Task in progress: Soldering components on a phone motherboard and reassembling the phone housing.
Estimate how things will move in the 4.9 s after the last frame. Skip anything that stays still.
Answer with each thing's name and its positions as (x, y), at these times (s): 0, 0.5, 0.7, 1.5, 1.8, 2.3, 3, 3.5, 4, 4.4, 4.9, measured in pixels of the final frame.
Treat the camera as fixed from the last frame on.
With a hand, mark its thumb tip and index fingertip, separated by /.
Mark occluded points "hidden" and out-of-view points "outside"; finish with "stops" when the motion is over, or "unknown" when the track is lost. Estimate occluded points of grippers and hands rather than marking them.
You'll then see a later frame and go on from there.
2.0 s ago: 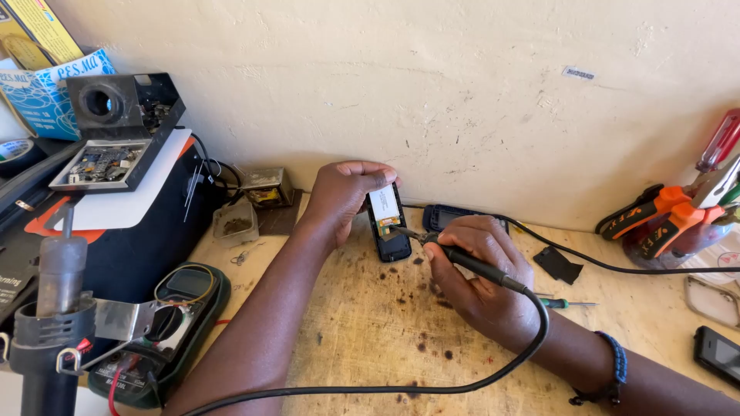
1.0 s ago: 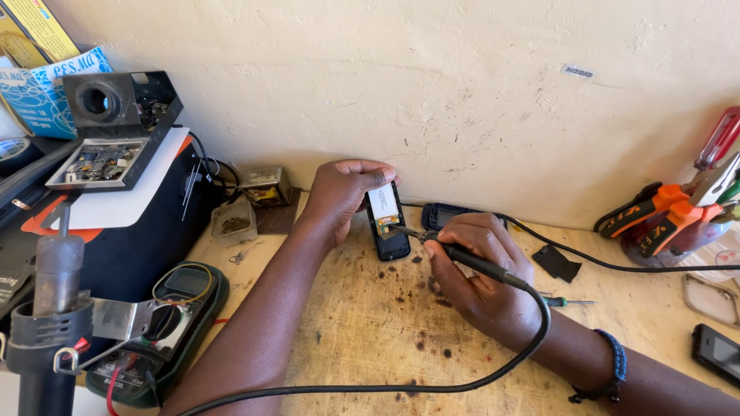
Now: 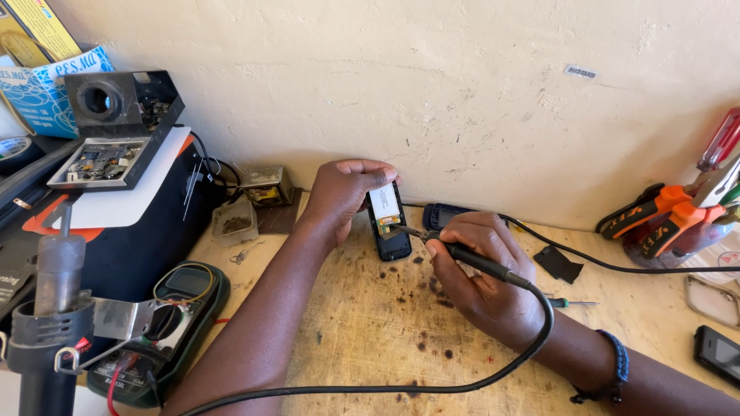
black corded soldering iron: (465, 254) (466, 254) (464, 254) (461, 260) (458, 264) stops
left hand: (395, 174)/(396, 171) (394, 174)/(396, 171) (394, 175)/(396, 171) (394, 175)/(396, 171) (395, 175)/(396, 172) (395, 174)/(396, 171) (400, 181)/(398, 175) (392, 213)/(404, 194) stops
right hand: (433, 244)/(445, 235) (435, 242)/(446, 232) (434, 244)/(445, 231) (434, 253)/(442, 239) (431, 256)/(440, 241) stops

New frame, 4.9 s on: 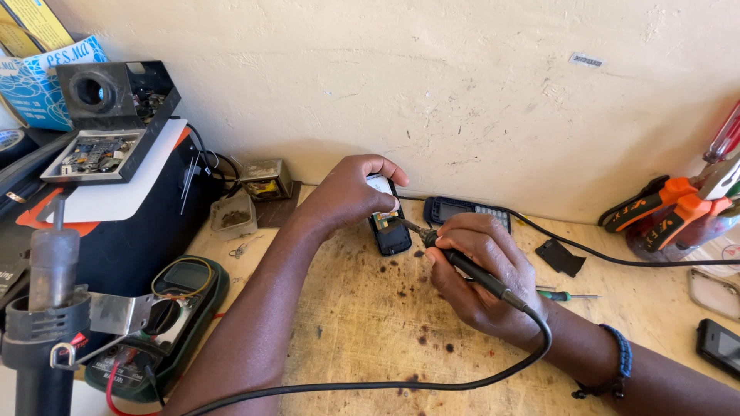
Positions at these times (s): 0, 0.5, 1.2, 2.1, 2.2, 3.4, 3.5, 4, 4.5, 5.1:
black corded soldering iron: (461, 261) (458, 260) (458, 260) (522, 199) (535, 190) (494, 214) (470, 221) (446, 229) (438, 237) (441, 235)
opened black phone with exposed board: (387, 217) (388, 217) (388, 217) (398, 243) (401, 244) (395, 239) (395, 239) (395, 239) (394, 241) (385, 242)
metal tweezers: hidden hidden hidden (497, 279) (497, 279) (369, 83) (358, 81) (315, 112) (326, 141) (353, 172)
left hand: (392, 205)/(405, 188) (391, 205)/(406, 188) (391, 204)/(406, 188) (401, 225)/(393, 229) (403, 225)/(399, 232) (349, 130)/(361, 106) (352, 130)/(368, 103) (344, 135)/(336, 124) (359, 158)/(351, 150) (372, 207)/(369, 186)
right hand: (435, 253)/(443, 239) (432, 253)/(441, 238) (431, 253)/(440, 238) (490, 183)/(498, 185) (502, 175)/(511, 180) (462, 205)/(474, 197) (445, 219)/(459, 202) (429, 235)/(406, 224) (407, 265)/(404, 235) (421, 250)/(406, 228)

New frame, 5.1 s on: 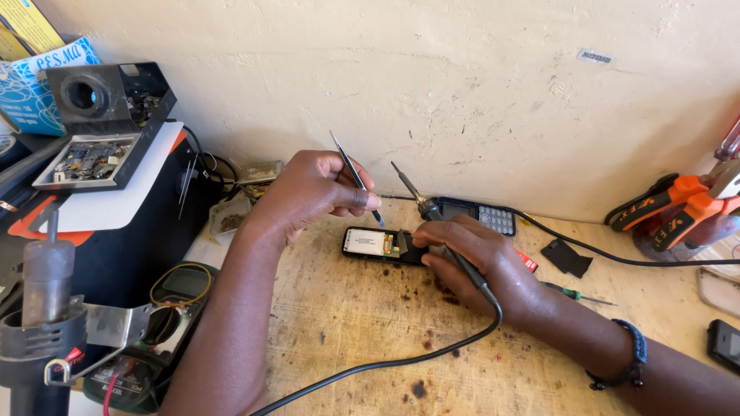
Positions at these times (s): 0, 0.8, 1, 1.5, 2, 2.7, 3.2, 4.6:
black corded soldering iron: (445, 237) (502, 186) (490, 156) (472, 204) (477, 213) (470, 213) stops
metal tweezers: (355, 176) (356, 189) stops
left hand: (374, 209)/(371, 187) (381, 213)/(372, 207) (378, 215)/(372, 211) stops
right hand: (425, 252)/(410, 230) (453, 190)/(462, 187) (466, 149)/(460, 176) (470, 187)/(451, 201) (456, 203)/(446, 211) (449, 204)/(439, 212) stops

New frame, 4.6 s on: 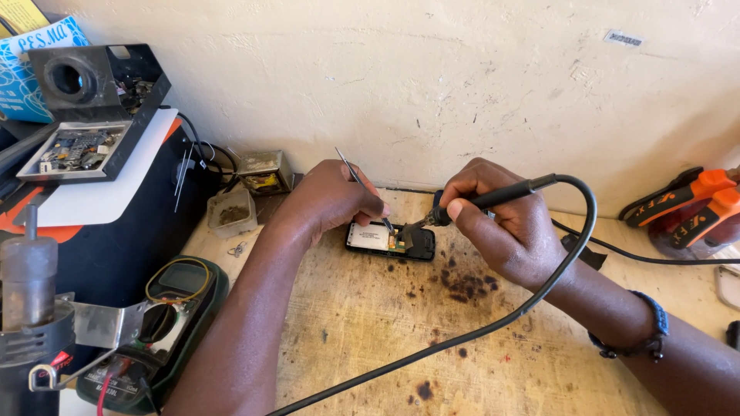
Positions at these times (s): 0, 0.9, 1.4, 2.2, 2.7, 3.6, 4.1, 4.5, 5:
black corded soldering iron: (476, 205) (486, 198) (494, 187) (490, 171) (478, 180) (481, 181) (476, 183) (470, 187) (464, 200)
metal tweezers: (363, 186) (363, 186) (364, 186) (364, 185) (364, 186) (364, 186) (326, 149) (296, 131) (276, 182)
left hand: (382, 212)/(380, 205) (383, 212)/(380, 205) (383, 212)/(379, 205) (381, 213)/(378, 205) (380, 212)/(379, 205) (382, 212)/(378, 203) (352, 172)/(348, 164) (310, 147)/(329, 148) (242, 213)/(253, 221)
right hand: (455, 198)/(443, 207) (468, 188)/(459, 194) (476, 170)/(466, 179) (476, 160)/(464, 160) (448, 178)/(457, 159) (451, 173)/(459, 157) (447, 180)/(456, 164) (451, 188)/(452, 179) (438, 199)/(437, 188)

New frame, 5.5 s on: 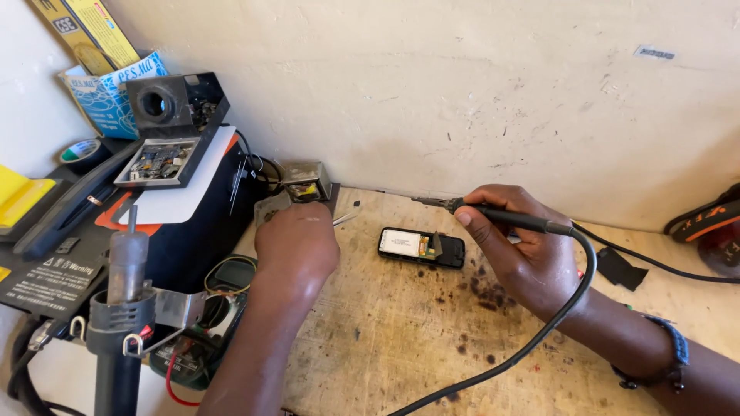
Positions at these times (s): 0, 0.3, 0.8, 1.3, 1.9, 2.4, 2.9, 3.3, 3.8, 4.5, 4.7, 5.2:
black corded soldering iron: (491, 214) (494, 210) (476, 201) (470, 201) (470, 202) (470, 201) (375, 188) (364, 188) (361, 190) (389, 161) (422, 142) (430, 141)
metal tweezers: (341, 220) (381, 188) (372, 197) (373, 198) (374, 199) (373, 198) (318, 136) (312, 130) (313, 129) (316, 130) (303, 123) (292, 117)
left hand: (306, 244)/(321, 239) (376, 204)/(379, 218) (373, 225)/(373, 223) (372, 227)/(375, 223) (374, 228)/(374, 224) (372, 227)/(374, 222) (335, 141)/(336, 164) (329, 133)/(334, 159) (327, 133)/(332, 159) (327, 135)/(335, 158) (317, 129)/(327, 149) (306, 120)/(319, 134)
right hand: (462, 213)/(464, 204) (468, 209)/(467, 199) (465, 193)/(463, 197) (458, 196)/(452, 199) (458, 196)/(452, 199) (457, 196)/(453, 199) (364, 193)/(360, 186) (344, 192)/(341, 189) (348, 190)/(338, 188) (377, 165)/(369, 165) (425, 115)/(411, 136) (446, 112)/(429, 129)

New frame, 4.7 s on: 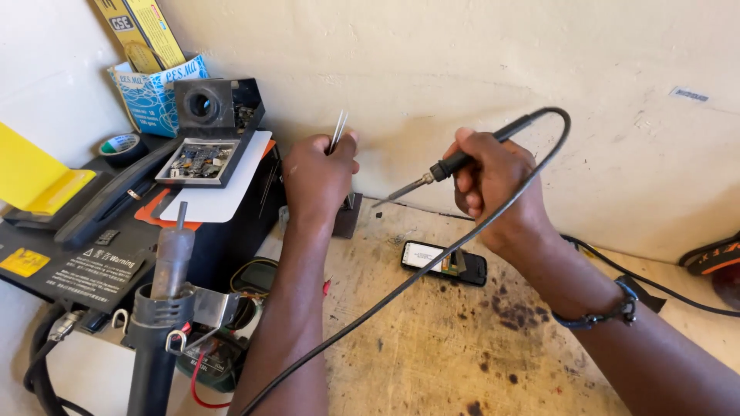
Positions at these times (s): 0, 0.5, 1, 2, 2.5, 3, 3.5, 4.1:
black corded soldering iron: (457, 162) (463, 161) (493, 189) (495, 211) stops
metal tweezers: (336, 134) (327, 127) (336, 129) (366, 139) (367, 138) (368, 138) (380, 173) (392, 209)
left hand: (350, 141)/(357, 160) (341, 131)/(351, 146) (351, 135)/(358, 149) (382, 144)/(384, 161) (384, 143)/(385, 160) (381, 144)/(384, 160) (393, 176)/(394, 187) (392, 244)/(395, 236)
right hand: (462, 136)/(445, 155) (481, 135)/(462, 150) (484, 179)/(481, 184) (488, 201)/(482, 206) stops

